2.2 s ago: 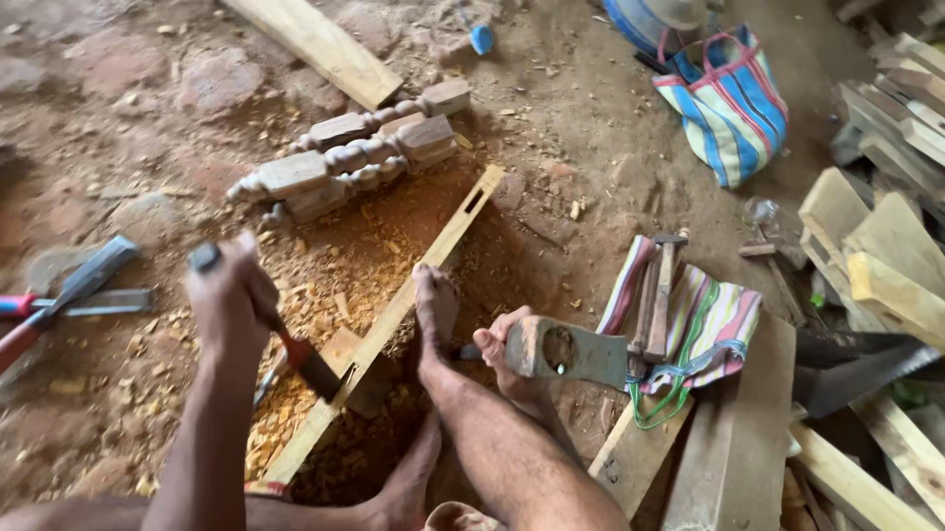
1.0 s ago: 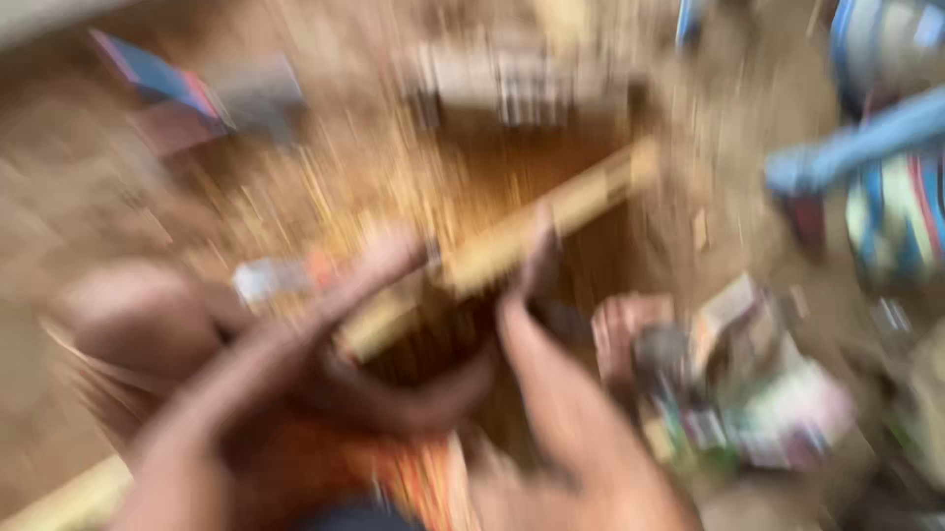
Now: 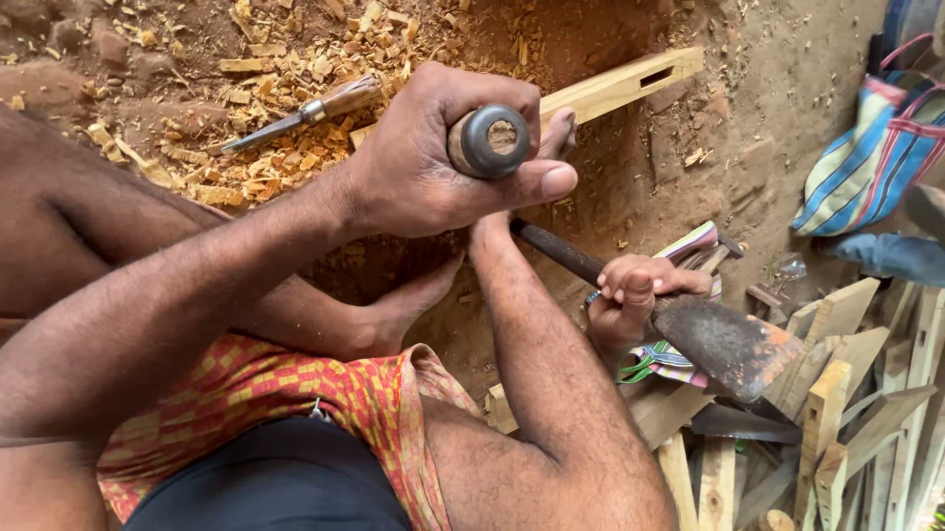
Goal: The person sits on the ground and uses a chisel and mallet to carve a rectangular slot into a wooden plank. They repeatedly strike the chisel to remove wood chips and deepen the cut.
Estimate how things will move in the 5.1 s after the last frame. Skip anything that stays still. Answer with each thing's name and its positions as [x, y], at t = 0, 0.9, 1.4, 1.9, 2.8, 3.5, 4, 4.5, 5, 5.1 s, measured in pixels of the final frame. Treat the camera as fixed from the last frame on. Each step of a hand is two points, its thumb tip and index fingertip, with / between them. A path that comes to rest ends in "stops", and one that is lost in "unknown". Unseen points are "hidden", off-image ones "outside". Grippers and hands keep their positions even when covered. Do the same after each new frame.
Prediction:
wide chisel with red neck: [487, 143] [489, 150] [501, 177] [541, 233] [521, 215] [531, 218] [500, 275] [458, 261] [422, 173] [423, 173]
iron adze used as mallet: [694, 330] [699, 334] [691, 338] [706, 305] [675, 281] [701, 311] [684, 334] [680, 361] stops
left hand: [559, 183]/[496, 171] [562, 191]/[518, 169] [565, 218]/[512, 192] [578, 264]/[556, 232] [558, 251]/[556, 219] [539, 255]/[547, 216] [533, 300]/[492, 290] [534, 320]/[514, 304] [500, 215]/[445, 214] [499, 207]/[446, 207]
right hand: [647, 276]/[668, 281] [650, 280]/[671, 285] [647, 288]/[668, 289] [658, 261]/[688, 248] [610, 303]/[630, 279] [615, 305]/[625, 274] [621, 288]/[627, 291] [639, 307]/[645, 305] [635, 324]/[643, 320] [634, 322]/[644, 317]

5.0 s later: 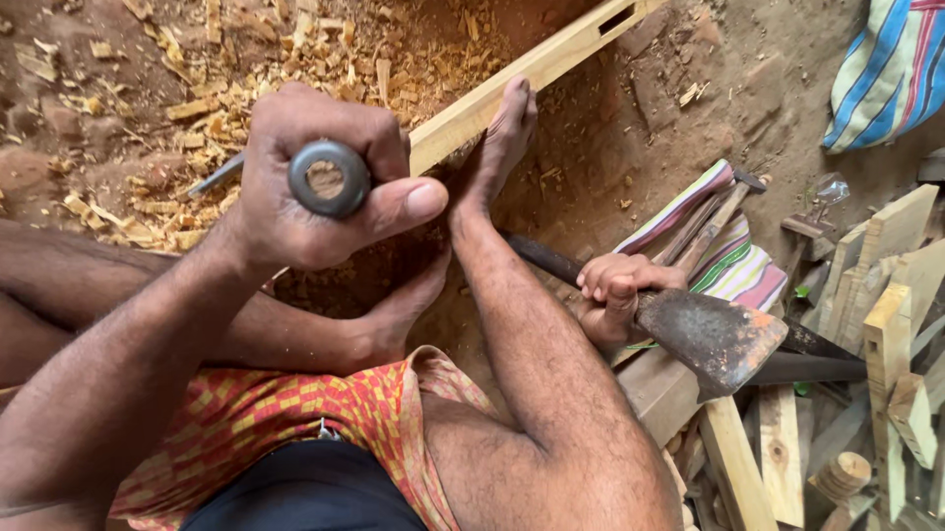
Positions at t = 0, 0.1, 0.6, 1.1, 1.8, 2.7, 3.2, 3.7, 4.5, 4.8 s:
wide chisel with red neck: [329, 178] [335, 178] [344, 177] [383, 175] [479, 214] [386, 200] [338, 194] [437, 118] [355, 170] [368, 167]
iron adze used as mallet: [682, 324] [682, 321] [684, 321] [684, 324] [782, 331] [574, 216] [658, 293] [677, 315] [695, 318] [689, 320]
left hand: [421, 205]/[370, 215] [421, 196]/[371, 206] [438, 193]/[385, 204] [472, 195]/[421, 196] [530, 223]/[485, 214] [476, 192]/[491, 164] [451, 153]/[404, 176] [495, 169]/[464, 173] [443, 178]/[397, 192] [460, 184]/[409, 193]
right hand: [622, 286]/[635, 279] [621, 284]/[635, 277] [628, 281]/[641, 279] [628, 282]/[642, 277] [683, 289]/[735, 267] [544, 247]/[568, 222] [604, 269]/[613, 256] [628, 265]/[635, 269] [644, 270]/[648, 269] [641, 273]/[647, 272]

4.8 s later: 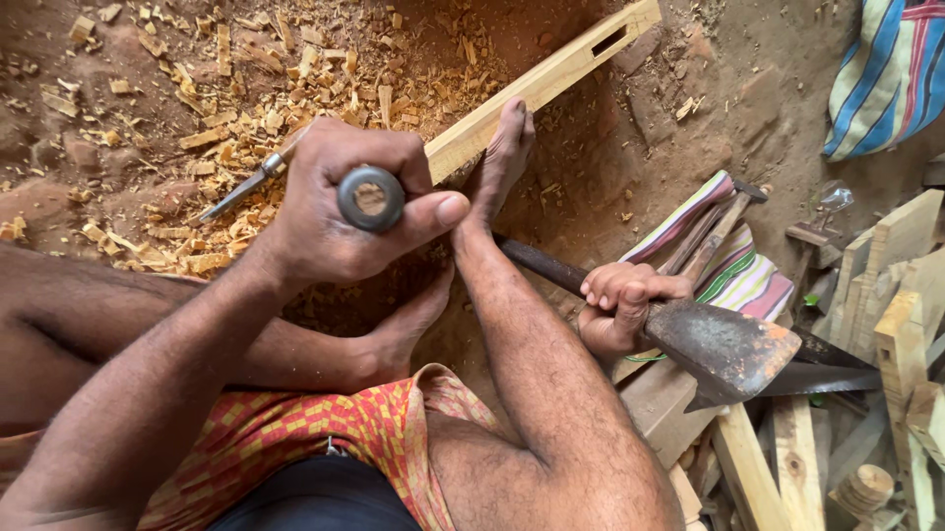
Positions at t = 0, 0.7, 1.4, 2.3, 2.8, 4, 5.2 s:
wide chisel with red neck: [369, 198] hidden hidden [477, 290] [438, 210] [185, 148] [185, 148]
narrow wooden-handled chisel: [270, 165] [270, 165] [270, 165] [270, 165] [270, 165] [314, 114] [434, 113]
iron adze used as mallet: [688, 335] [562, 262] [592, 246] [642, 293] [664, 284] [675, 302] [683, 316]
left hand: [456, 212]/[409, 220] [493, 240]/[497, 223] [506, 189]/[512, 151] [504, 256]/[489, 277] [432, 154]/[447, 174] [327, 116]/[313, 124] [483, 129]/[456, 129]
right hand: [639, 289]/[646, 287] [544, 275]/[546, 239] [551, 239]/[566, 222] [583, 237]/[597, 244] [607, 250]/[624, 239] [610, 257]/[627, 257] [525, 130]/[529, 120]

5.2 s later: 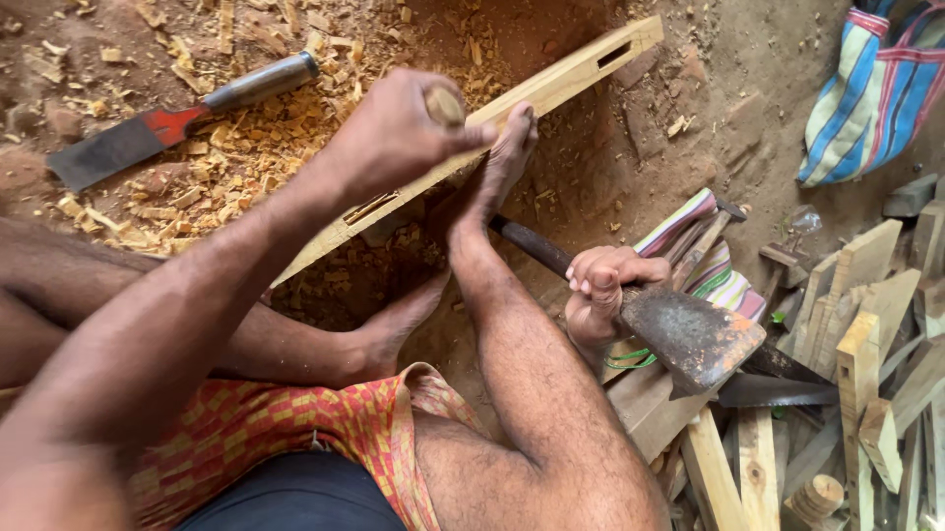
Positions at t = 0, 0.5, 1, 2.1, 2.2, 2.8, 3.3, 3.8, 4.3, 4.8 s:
narrow wooden-handled chisel: [440, 109] [382, 133] [390, 114] [504, 144] [512, 146] [360, 200] [405, 141] [395, 138] [395, 162] [395, 186]
iron adze used as mallet: [664, 323] [674, 329] [679, 330] [532, 241] [587, 261] [664, 262] [696, 277] [691, 279] [548, 184] [535, 178]
left hand: [488, 129]/[460, 126] [433, 55]/[414, 69] [461, 90]/[436, 105] [504, 225]/[517, 174] [519, 143]/[504, 168] [408, 163]/[384, 188] [449, 73]/[419, 88] [437, 79]/[413, 98] [484, 167]/[490, 146] [488, 189]/[489, 161]
right hand: [525, 133]/[527, 124] [527, 124]/[528, 119] [527, 136]/[536, 128] [507, 192]/[533, 153] [507, 151]/[509, 134] [549, 153]/[520, 110] [529, 123]/[522, 116] [526, 118]/[511, 109] [516, 239]/[524, 186] [505, 221]/[520, 183]

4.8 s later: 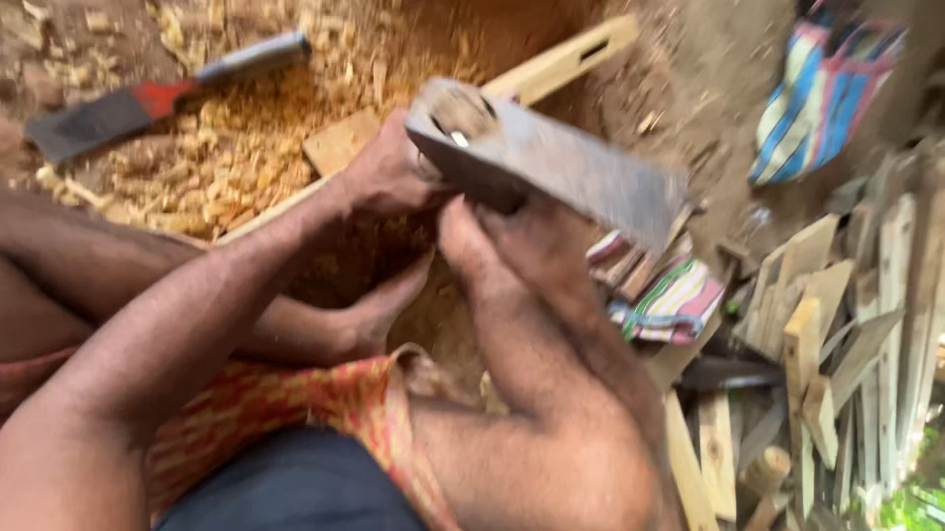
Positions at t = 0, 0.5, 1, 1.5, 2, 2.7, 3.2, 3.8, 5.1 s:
narrow wooden-handled chisel: [395, 160] [399, 177] [493, 90] [223, 115] [455, 125] [467, 193] [435, 195] [491, 154] [488, 161]
iron adze used as mallet: [524, 159] [555, 187] [663, 241] [654, 240] [658, 239] [616, 262] [549, 204] [652, 284] [690, 318]
left hand: [482, 167]/[483, 141] [495, 164]/[480, 153] [515, 111]/[508, 127] [352, 123]/[352, 127] [506, 161]/[469, 149] [478, 220]/[474, 204] [471, 214]/[457, 209] [489, 173]/[485, 168] [517, 178]/[493, 187]
right hand: [497, 199]/[510, 164] [499, 139]/[508, 108] [499, 118]/[487, 99] [531, 132]/[511, 111] [516, 123]/[484, 106] [539, 214]/[570, 214] [483, 149]/[506, 153] [438, 118]/[457, 124] [614, 278]/[636, 268]

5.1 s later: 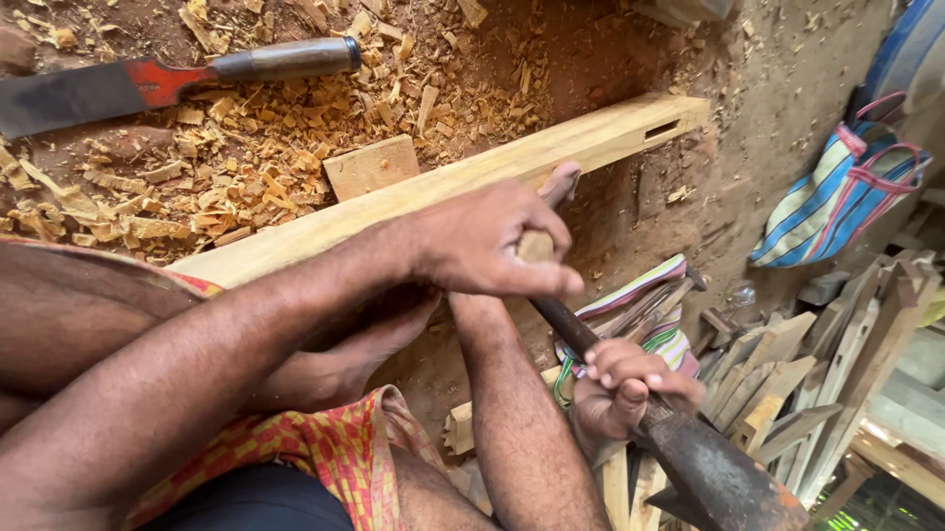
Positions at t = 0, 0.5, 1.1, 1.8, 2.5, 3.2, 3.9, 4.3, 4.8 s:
narrow wooden-handled chisel: [533, 248] [541, 225] [535, 204] [536, 188] [537, 186] [202, 144] [198, 165] [193, 184] [401, 189]
iron adze used as mallet: [694, 457] [632, 253] [609, 226] [612, 242] [657, 369] [628, 400] [615, 402] [602, 403] [610, 417]
left hand: [564, 286]/[528, 271] [562, 260]/[552, 228] [554, 223]/[553, 215] [552, 188]/[516, 221] [558, 221]/[545, 198] [321, 151]/[320, 117] [326, 218]/[340, 222] [302, 229]/[302, 239] [480, 258]/[434, 233]
right hand: [627, 390]/[648, 379] [571, 281]/[586, 288] [544, 271]/[556, 284] [542, 277]/[554, 275] [570, 263]/[577, 231] [570, 190]/[553, 154] [505, 209]/[546, 169] [508, 190]/[542, 155] [546, 218]/[547, 159]

